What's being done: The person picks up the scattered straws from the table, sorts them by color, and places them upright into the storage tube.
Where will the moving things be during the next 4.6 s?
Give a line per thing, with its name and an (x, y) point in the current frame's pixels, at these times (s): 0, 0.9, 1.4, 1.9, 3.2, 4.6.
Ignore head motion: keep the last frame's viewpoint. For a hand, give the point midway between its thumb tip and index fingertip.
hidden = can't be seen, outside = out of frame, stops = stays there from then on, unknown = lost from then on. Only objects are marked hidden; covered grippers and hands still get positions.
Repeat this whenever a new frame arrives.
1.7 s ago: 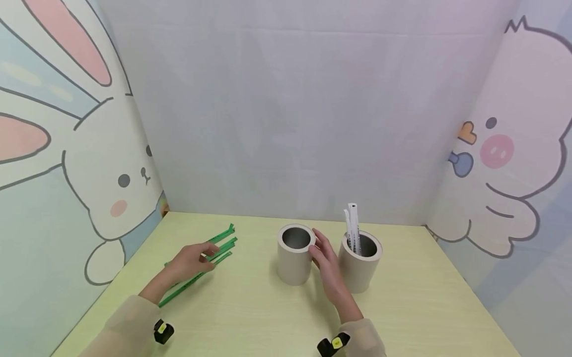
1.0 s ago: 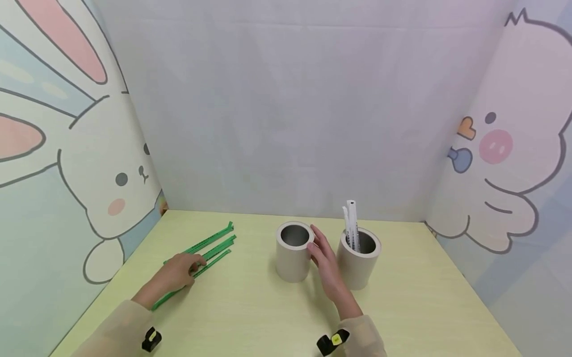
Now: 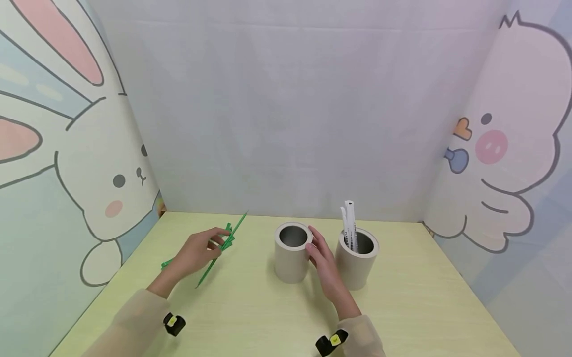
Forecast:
green wrapped straw: (222, 249) (269, 186) (280, 199) (283, 214) (296, 238) (296, 238)
left hand: (222, 246) (266, 185) (279, 196) (282, 210) (223, 242) (196, 270)

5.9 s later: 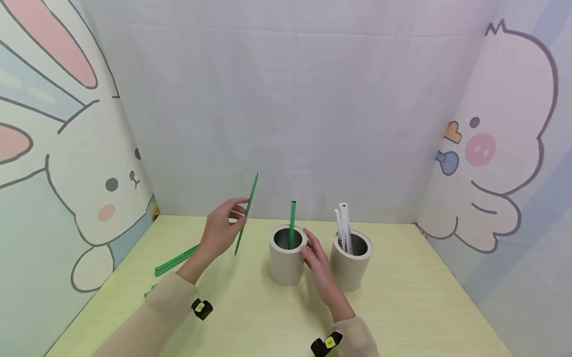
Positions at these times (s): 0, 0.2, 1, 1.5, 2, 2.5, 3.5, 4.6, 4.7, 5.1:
green wrapped straw: (247, 213) (255, 200) (280, 201) (280, 215) (276, 223) (286, 239) stops
left hand: (245, 210) (254, 197) (278, 197) (278, 210) (273, 213) (259, 211) (196, 269) (191, 268) (190, 268) (199, 262)

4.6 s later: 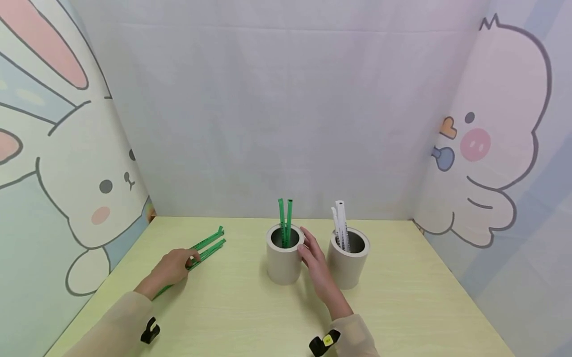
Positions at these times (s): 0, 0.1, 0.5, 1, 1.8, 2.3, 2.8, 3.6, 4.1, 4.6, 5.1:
green wrapped straw: (189, 270) (189, 270) (192, 267) (217, 237) (261, 189) (271, 204) (271, 216) (286, 239) stops
left hand: (188, 269) (187, 269) (196, 263) (216, 234) (258, 187) (269, 202) (268, 214) (241, 220) (204, 245) (192, 259) (190, 261)

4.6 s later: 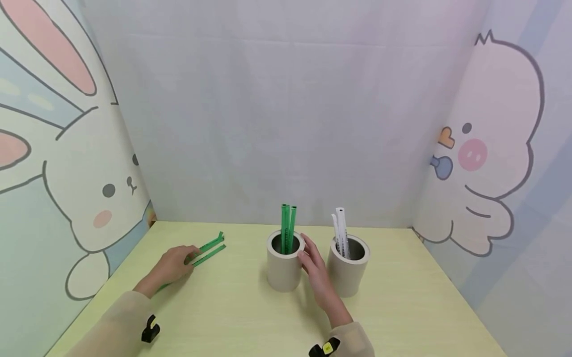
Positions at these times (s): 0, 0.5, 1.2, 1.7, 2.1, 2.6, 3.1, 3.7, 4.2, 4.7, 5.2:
green wrapped straw: (189, 269) (189, 268) (203, 252) (233, 226) (253, 204) (271, 195) (277, 211) (276, 221) (278, 244) stops
left hand: (192, 264) (190, 265) (206, 246) (232, 220) (250, 199) (268, 189) (274, 205) (273, 216) (264, 215) (231, 224) (200, 247)

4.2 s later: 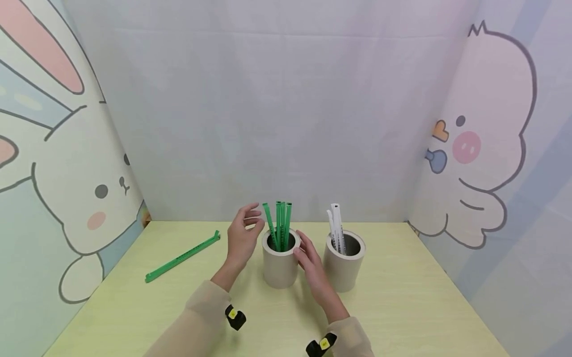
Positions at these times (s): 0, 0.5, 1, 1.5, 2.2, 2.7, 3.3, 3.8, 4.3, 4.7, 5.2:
green wrapped straw: (183, 258) (183, 258) (183, 258) (182, 259) (185, 262) (198, 251) (219, 229) (244, 203) (263, 193) (266, 205) (266, 216)
left hand: (259, 213) (225, 222) (195, 247) (182, 259) (185, 262) (199, 250) (218, 229) (241, 204) (261, 193) (265, 206) (264, 217)

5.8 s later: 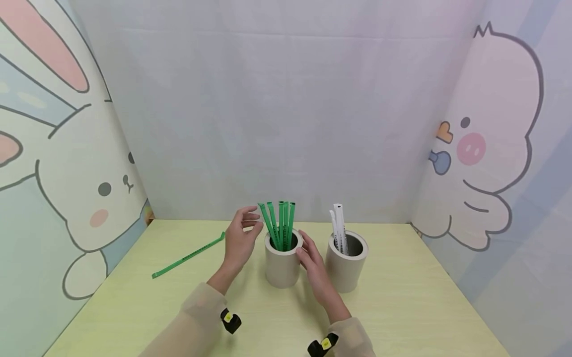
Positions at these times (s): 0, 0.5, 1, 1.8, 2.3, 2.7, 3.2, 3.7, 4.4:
green wrapped straw with bent tip: (190, 256) (190, 256) (190, 256) (190, 257) (197, 250) (211, 234) (230, 218) (247, 200) (263, 203)
left hand: (258, 217) (225, 222) (200, 243) (188, 255) (195, 251) (209, 233) (225, 218) (244, 202) (261, 203)

